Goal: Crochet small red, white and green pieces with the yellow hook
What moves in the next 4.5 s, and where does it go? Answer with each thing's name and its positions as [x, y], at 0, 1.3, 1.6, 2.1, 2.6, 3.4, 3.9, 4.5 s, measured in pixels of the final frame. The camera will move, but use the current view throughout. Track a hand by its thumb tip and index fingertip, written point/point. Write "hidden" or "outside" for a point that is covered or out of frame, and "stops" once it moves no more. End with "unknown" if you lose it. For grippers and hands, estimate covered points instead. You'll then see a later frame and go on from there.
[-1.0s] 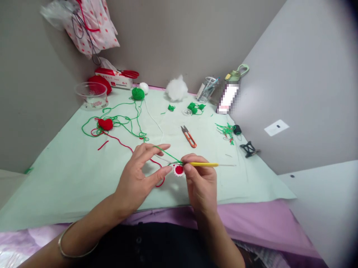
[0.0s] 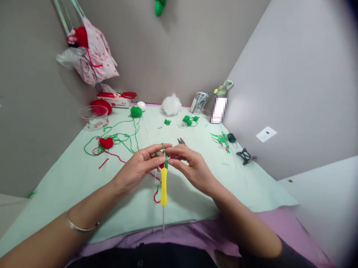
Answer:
yellow crochet hook: [164, 186] [152, 168] [157, 177] [160, 175] [165, 172] [161, 166] [163, 168] [163, 170]
small red, white and green crochet piece: [163, 163] [150, 153] [156, 159] [157, 160] [157, 159] [151, 153] [153, 155] [153, 156]
orange thread snips: [182, 142] [178, 144] [168, 147] [166, 149] [170, 147] [164, 153] [163, 154] [171, 146]
left hand: [169, 156]/[171, 146] [155, 148]/[155, 145] [161, 154]/[160, 151] [163, 156]/[161, 153] [162, 155]/[162, 145] [154, 149]/[156, 140] [156, 151]/[157, 142] [156, 151]/[157, 143]
right hand: [169, 160]/[164, 154] [181, 141]/[176, 145] [161, 154]/[159, 149] [159, 155]/[160, 155] [162, 152]/[165, 156] [163, 153]/[165, 161] [161, 154]/[162, 160] [168, 146]/[168, 152]

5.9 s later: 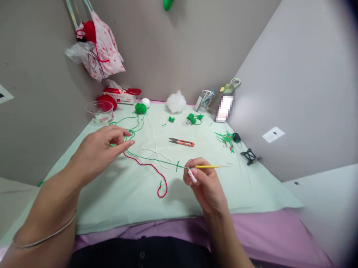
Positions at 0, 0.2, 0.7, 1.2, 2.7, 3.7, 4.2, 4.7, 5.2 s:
yellow crochet hook: [205, 167] [202, 169] [206, 176] [209, 185] [210, 179] [217, 174] [207, 200] [202, 196] [195, 198]
small red, white and green crochet piece: [192, 176] [188, 180] [180, 180] [180, 176] [180, 173] [176, 177] [176, 172] stops
left hand: [134, 143]/[120, 150] [172, 176]/[178, 156] [168, 152]/[180, 144] [183, 174]/[186, 162] [182, 172]/[179, 159] [177, 171]/[179, 163] [179, 171]/[177, 155] [178, 170]/[180, 160] [181, 171]/[178, 155]
right hand: [188, 168]/[191, 167] [184, 172]/[187, 172] [180, 172]/[182, 172] [182, 173]/[182, 172] [191, 172]/[188, 168] [198, 172]/[189, 172] [184, 181]/[177, 177] [186, 183]/[179, 173] [179, 179]/[174, 171]

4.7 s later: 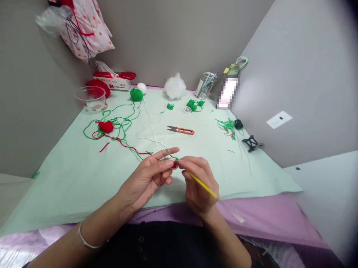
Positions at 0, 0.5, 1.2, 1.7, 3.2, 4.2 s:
yellow crochet hook: [202, 185] [195, 187] [207, 159] [221, 167] [208, 156] [202, 189]
right hand: [185, 172]/[177, 162] [178, 168]/[172, 160] [193, 157]/[186, 155] [200, 162]/[187, 160] [196, 154]/[188, 156] [185, 170]/[177, 163]

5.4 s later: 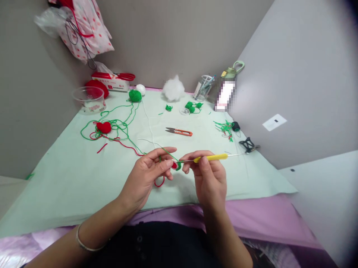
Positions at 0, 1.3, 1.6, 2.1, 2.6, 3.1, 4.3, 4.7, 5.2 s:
yellow crochet hook: [213, 158] [212, 163] [202, 162] [207, 157] [217, 181] [217, 165] [207, 164] [212, 159] [187, 201]
small red, white and green crochet piece: [176, 165] [169, 163] [176, 170] [176, 169] [173, 168] [173, 168] [177, 169] [175, 168] [171, 170]
left hand: [176, 159]/[176, 150] [173, 157]/[175, 151] [179, 165]/[179, 153] [177, 163]/[177, 153] [176, 165]/[174, 149] [174, 161]/[176, 149] [179, 167]/[172, 143] [174, 160]/[176, 149] [178, 165]/[173, 146]
right hand: [202, 156]/[191, 158] [197, 160]/[187, 159] [186, 161]/[179, 161] [196, 156]/[189, 159] [191, 174]/[183, 170] [195, 163]/[185, 163] [188, 162]/[181, 160] [197, 158]/[188, 161] [179, 174]/[170, 169]

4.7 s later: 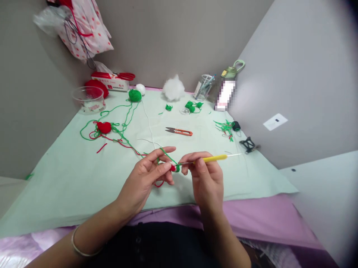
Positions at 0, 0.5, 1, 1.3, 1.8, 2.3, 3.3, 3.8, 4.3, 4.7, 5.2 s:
yellow crochet hook: [213, 159] [187, 202] [216, 168] [210, 167] [207, 164] [211, 158] [210, 168] [204, 166] [214, 165] [199, 189] [186, 194]
small red, white and green crochet piece: [175, 168] [171, 170] [169, 165] [176, 169] [174, 167] [174, 167] [175, 164] [175, 166] stops
left hand: [174, 160]/[176, 149] [178, 165]/[173, 146] [170, 158]/[169, 144] [177, 163]/[177, 148] [176, 160]/[175, 149] [175, 160]/[176, 153] [178, 162]/[177, 148] [175, 160]/[175, 150] [170, 160]/[172, 153] [174, 162]/[176, 151] [175, 162]/[176, 150]
right hand: [198, 158]/[188, 161] [179, 174]/[170, 169] [195, 162]/[186, 162] [188, 162]/[180, 161] [190, 161]/[183, 161] [197, 156]/[188, 159] [184, 163]/[178, 160] [187, 161]/[180, 160] [193, 161]/[183, 160] [181, 170]/[173, 164] [177, 170]/[169, 165]

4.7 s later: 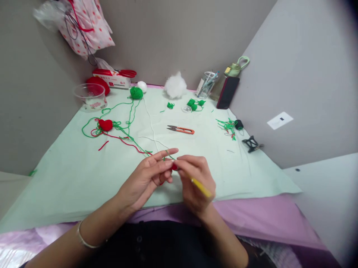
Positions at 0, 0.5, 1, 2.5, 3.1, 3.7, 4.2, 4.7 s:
yellow crochet hook: [201, 188] [188, 193] [209, 157] [217, 160] [215, 163] [216, 172] [206, 172] [210, 156]
small red, white and green crochet piece: [175, 166] [175, 165] [176, 164] [170, 160] [172, 164] [169, 163] [173, 164] [174, 164]
right hand: [182, 168]/[174, 162] [178, 169]/[170, 163] [194, 155]/[185, 156] [197, 158]/[189, 156] [194, 161]/[185, 160] [192, 165]/[183, 160] [186, 165]/[179, 159] [198, 155]/[188, 157]

